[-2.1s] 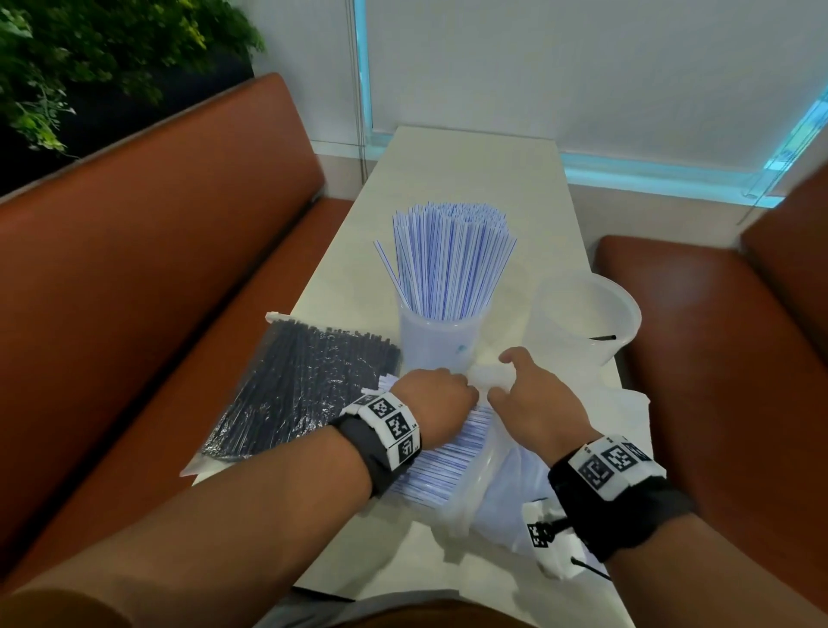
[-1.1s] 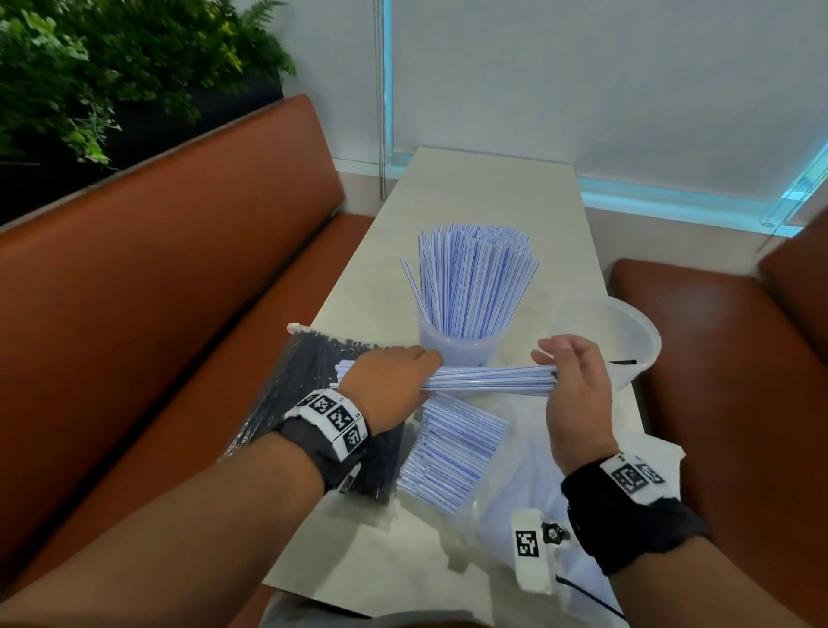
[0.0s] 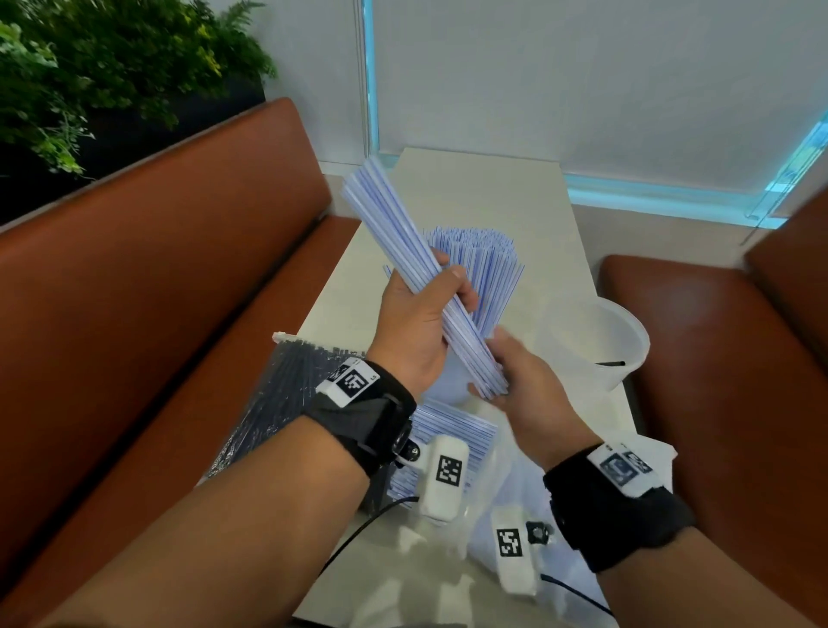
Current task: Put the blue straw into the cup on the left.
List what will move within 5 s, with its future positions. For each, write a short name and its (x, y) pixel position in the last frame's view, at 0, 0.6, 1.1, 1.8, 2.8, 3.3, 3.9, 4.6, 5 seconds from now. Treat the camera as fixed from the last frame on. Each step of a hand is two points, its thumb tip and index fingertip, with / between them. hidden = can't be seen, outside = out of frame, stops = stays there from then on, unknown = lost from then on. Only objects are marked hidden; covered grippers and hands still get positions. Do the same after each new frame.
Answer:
bunch of blue-and-white straws: (430, 278) (376, 205) (408, 250) hidden hidden hidden hidden hidden hidden
bunch of blue-and-white straws: hidden hidden hidden hidden hidden hidden (413, 410) (419, 386) (426, 281)
left hand: (462, 275)/(446, 270) (386, 166)/(371, 165) (424, 224)/(414, 235) (470, 241)/(450, 198) (489, 390)/(485, 398) (481, 459)/(477, 443) (404, 408)/(406, 403) (451, 397)/(457, 376) (450, 260)/(439, 252)
right hand: (484, 336)/(462, 337) (456, 365)/(463, 330) (451, 352)/(460, 358) (451, 354)/(457, 357) (499, 430)/(525, 440) (513, 413)/(520, 428) (519, 413)/(507, 397) (507, 350)/(482, 362) (542, 333)/(491, 357)

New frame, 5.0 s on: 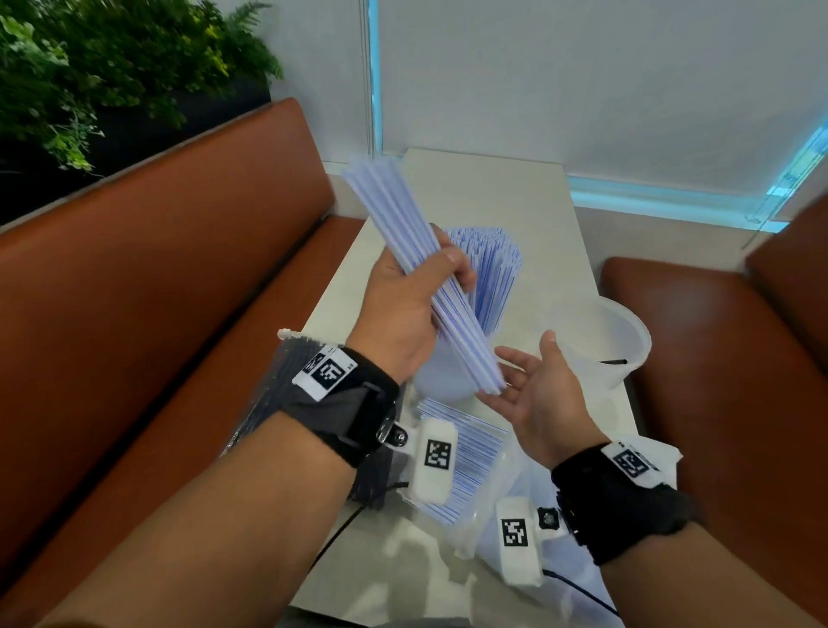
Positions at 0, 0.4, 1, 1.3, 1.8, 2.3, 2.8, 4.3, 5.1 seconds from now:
bunch of blue-and-white straws: (433, 277) (439, 279) (436, 272) (387, 217) (428, 276) (439, 295) hidden hidden hidden
left hand: (457, 257)/(447, 249) (460, 261)/(451, 254) (452, 241)/(445, 235) (395, 189)/(385, 182) (449, 249)/(437, 253) (462, 236)/(445, 220) (474, 285)/(446, 227) (475, 254)/(450, 195) (485, 457)/(487, 437)
right hand: (546, 331)/(495, 355) (537, 321)/(476, 343) (452, 370)/(479, 373) (454, 359)/(459, 340) (454, 352)/(462, 348) (453, 355)/(462, 351) (452, 352)/(456, 344) (492, 368)/(504, 361) (514, 414)/(520, 428)

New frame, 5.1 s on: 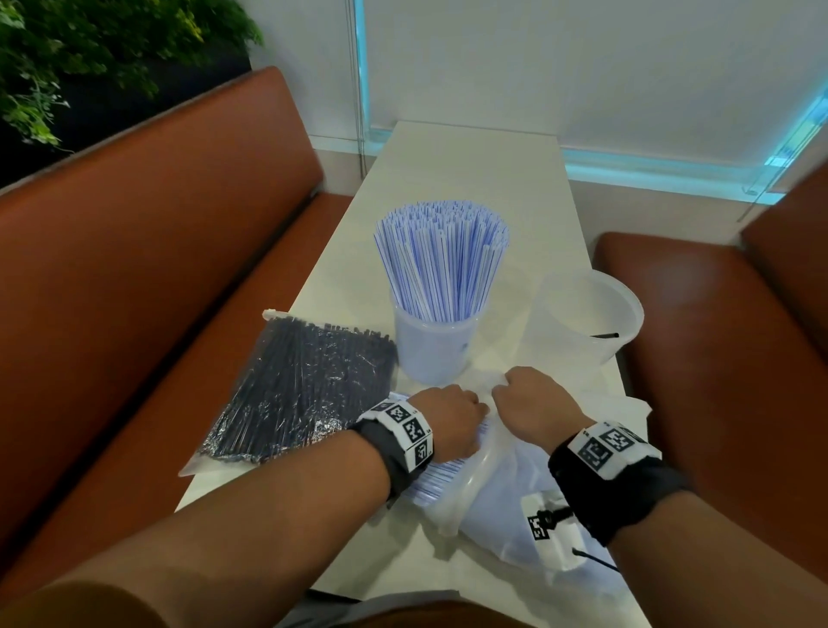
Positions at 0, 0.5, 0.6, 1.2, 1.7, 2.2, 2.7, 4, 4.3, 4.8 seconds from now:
bunch of blue-and-white straws: hidden (457, 398) (451, 396) (408, 359) (437, 342) (426, 263) (422, 264) hidden hidden hidden
left hand: (475, 433)/(477, 414) (452, 396)/(461, 393) (440, 390)/(449, 389) (378, 361)/(383, 351) (451, 346)/(455, 338) (459, 254)/(445, 245) (450, 248)/(437, 236) (446, 207)/(412, 166) (455, 250)/(436, 198) (436, 291)/(428, 285)
right hand: (504, 390)/(510, 404) (506, 380)/(519, 392) (508, 379)/(520, 382) (530, 305)/(504, 317) (550, 298)/(501, 316) (529, 311)/(475, 329) (446, 353)/(468, 362) (442, 333)/(452, 337) (441, 332)/(450, 335) (486, 376)/(524, 373)

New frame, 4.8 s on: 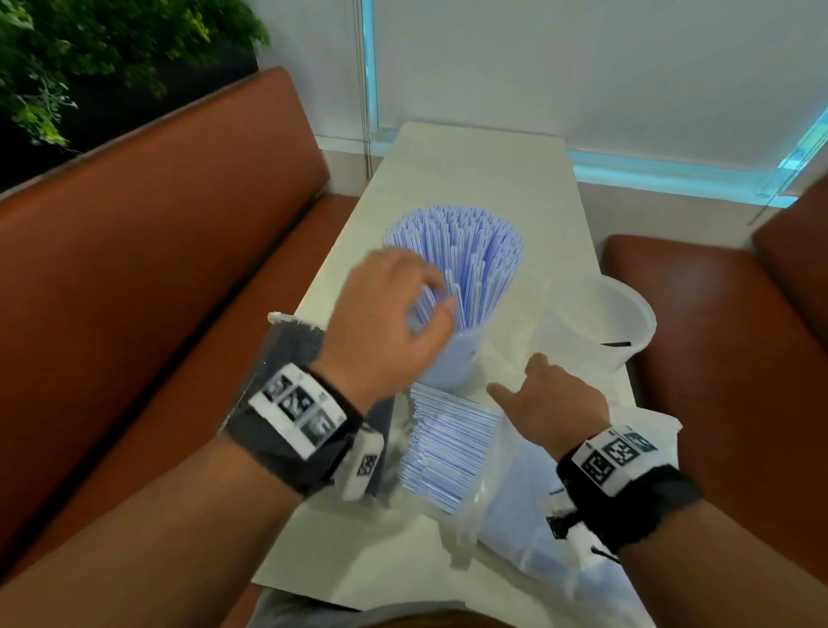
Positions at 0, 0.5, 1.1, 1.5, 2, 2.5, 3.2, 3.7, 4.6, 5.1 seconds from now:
bunch of blue-and-white straws: hidden hidden (463, 416) (377, 384) (433, 374) (434, 275) (432, 274) (402, 220) hidden hidden
left hand: (446, 298)/(437, 291) (494, 448)/(491, 419) (459, 410)/(464, 408) (349, 381)/(359, 379) (424, 377)/(430, 364) (475, 257)/(465, 253) (460, 268)/(452, 258) (416, 179)/(409, 181) (475, 247)/(457, 201) (472, 271)/(466, 219)
right hand: (494, 382)/(532, 379) (519, 397)/(530, 407) (520, 387)/(520, 394) (515, 383)/(517, 388) (535, 321)/(501, 332) (540, 326)/(486, 347) (442, 371)/(456, 377) (462, 342)/(466, 321) (457, 332)/(466, 335) (459, 340)/(457, 322)

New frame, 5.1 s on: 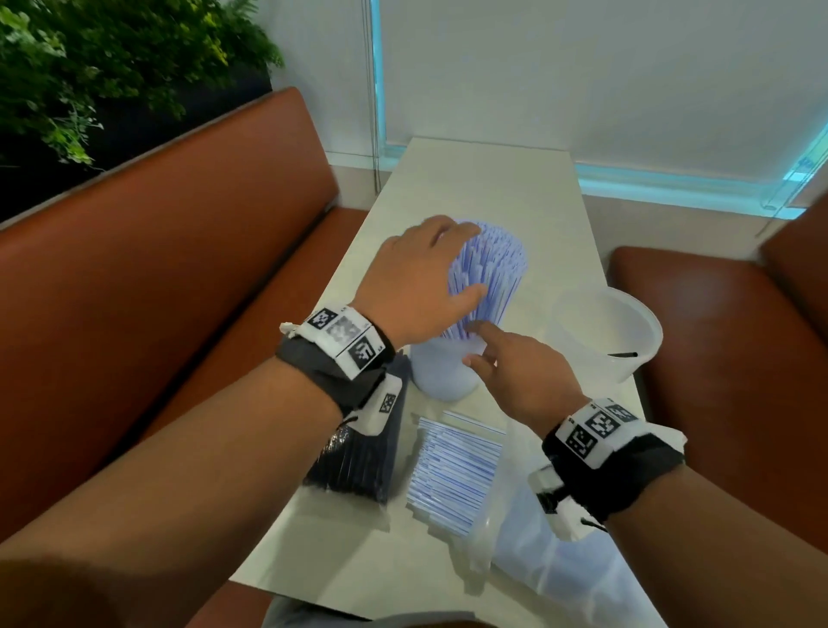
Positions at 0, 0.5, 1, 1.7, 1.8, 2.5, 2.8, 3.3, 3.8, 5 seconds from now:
bunch of blue-and-white straws: hidden hidden hidden (409, 407) (389, 399) (425, 390) (429, 307) (431, 296) (423, 300) (430, 281)
left hand: (480, 284)/(474, 233) (486, 459)/(487, 437) (501, 472)/(495, 448) (380, 402)/(398, 397) (362, 398)/(380, 390) (469, 393)/(473, 380) (454, 278)/(446, 254) (451, 273)/(436, 260) (434, 261)/(429, 258) (466, 239)/(403, 189)
right hand: (467, 350)/(465, 333) (516, 418)/(532, 426) (520, 412)/(530, 424) (531, 402)/(524, 385) (523, 397)/(520, 398) (522, 329)/(491, 355) (546, 331)/(494, 356) (504, 329)/(469, 345) (447, 407)/(462, 388) (469, 343)/(475, 350)

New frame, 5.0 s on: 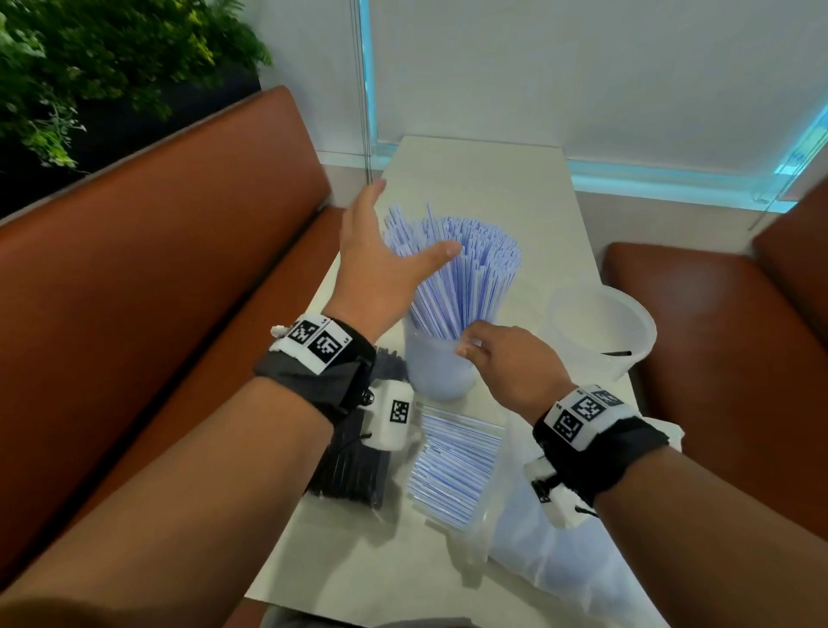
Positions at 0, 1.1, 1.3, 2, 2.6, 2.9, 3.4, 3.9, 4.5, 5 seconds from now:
bunch of blue-and-white straws: hidden hidden hidden hidden (444, 420) (379, 403) (399, 383) (406, 400) (433, 279) (432, 269)
left hand: (456, 239)/(392, 189) (442, 275)/(414, 233) (454, 343)/(442, 346) (490, 462)/(485, 450) (431, 418)/(444, 419) (365, 409)/(369, 405) (384, 390)/(385, 385) (464, 405)/(458, 392) (468, 268)/(457, 263) (470, 276)/(457, 265)
right hand: (462, 344)/(469, 351) (491, 361)/(517, 372) (498, 411)/(536, 421) (519, 403)/(528, 417) (522, 399)/(528, 411) (503, 390)/(520, 397) (558, 326)/(522, 334) (491, 351)/(467, 375) (522, 330)/(466, 349) (445, 385)/(456, 388)

